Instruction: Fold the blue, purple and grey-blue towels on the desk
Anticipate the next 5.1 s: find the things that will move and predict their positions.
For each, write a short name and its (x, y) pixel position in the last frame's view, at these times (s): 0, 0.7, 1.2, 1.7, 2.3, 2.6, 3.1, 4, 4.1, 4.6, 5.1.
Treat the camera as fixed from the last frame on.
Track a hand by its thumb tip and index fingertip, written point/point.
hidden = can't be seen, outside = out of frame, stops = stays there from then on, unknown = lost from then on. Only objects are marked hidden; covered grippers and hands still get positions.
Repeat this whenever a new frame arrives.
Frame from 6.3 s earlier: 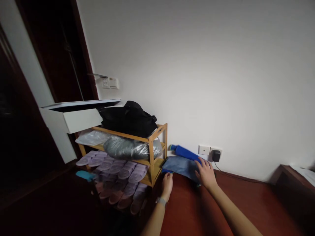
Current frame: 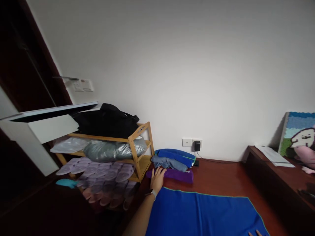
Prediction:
blue towel with green trim: (204, 216) (204, 216) (200, 224) (202, 222) (201, 231) stops
left hand: (161, 176)/(167, 170) (161, 197)/(163, 190) (158, 189)/(163, 186) (156, 185)/(160, 180) (162, 198)/(162, 188) (162, 197)/(162, 186) (162, 195)/(162, 185) (163, 195)/(162, 184) (162, 195)/(162, 185) (160, 193)/(160, 183) (161, 193)/(161, 184)

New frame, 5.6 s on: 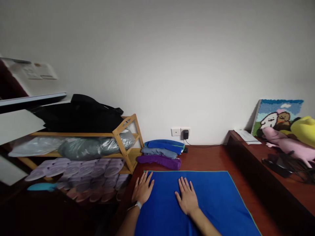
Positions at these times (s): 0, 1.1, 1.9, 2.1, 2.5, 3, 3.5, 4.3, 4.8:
left hand: (152, 180)/(152, 172) (158, 211)/(158, 196) (156, 218)/(157, 202) (154, 222)/(155, 205) (154, 222)/(155, 205) (153, 221)/(155, 205) (152, 222)/(154, 205) (159, 180)/(158, 171) (156, 179)/(156, 171)
right hand: (176, 190)/(179, 178) (182, 213)/(183, 197) (197, 227)/(196, 207) (187, 233)/(189, 211) unknown

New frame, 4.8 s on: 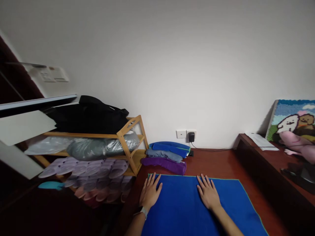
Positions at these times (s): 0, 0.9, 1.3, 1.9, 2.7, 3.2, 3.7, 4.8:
right hand: (198, 186)/(198, 176) (231, 188)/(233, 178) (197, 184)/(193, 176) (175, 170)/(175, 164) (230, 187)/(233, 177) (231, 186)/(232, 177) (181, 191)/(183, 179) unknown

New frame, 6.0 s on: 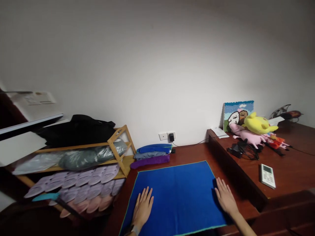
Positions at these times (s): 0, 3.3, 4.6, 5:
blue towel with green trim: (176, 198) (140, 205) (180, 205) (177, 191)
left hand: (154, 198)/(154, 188) outside (113, 204)/(113, 201) (148, 165)/(148, 165)
right hand: (215, 190)/(216, 180) (151, 162)/(153, 162) (230, 185)/(229, 181) (198, 159)/(198, 159)

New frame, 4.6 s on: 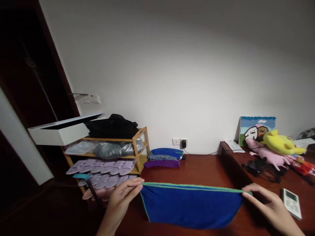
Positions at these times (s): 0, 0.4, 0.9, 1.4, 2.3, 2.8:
blue towel with green trim: (192, 205) (187, 194) (185, 204) (186, 203) (183, 203) (185, 201)
left hand: (141, 186)/(140, 184) (163, 165)/(163, 165) (173, 203)/(174, 192) (173, 210)/(173, 198) (180, 228)/(177, 214) (179, 211)/(179, 199)
right hand: (244, 196)/(242, 192) (211, 168)/(211, 169) (194, 205)/(197, 195) (196, 207)/(199, 196) (194, 195)/(194, 186) (193, 189)/(196, 181)

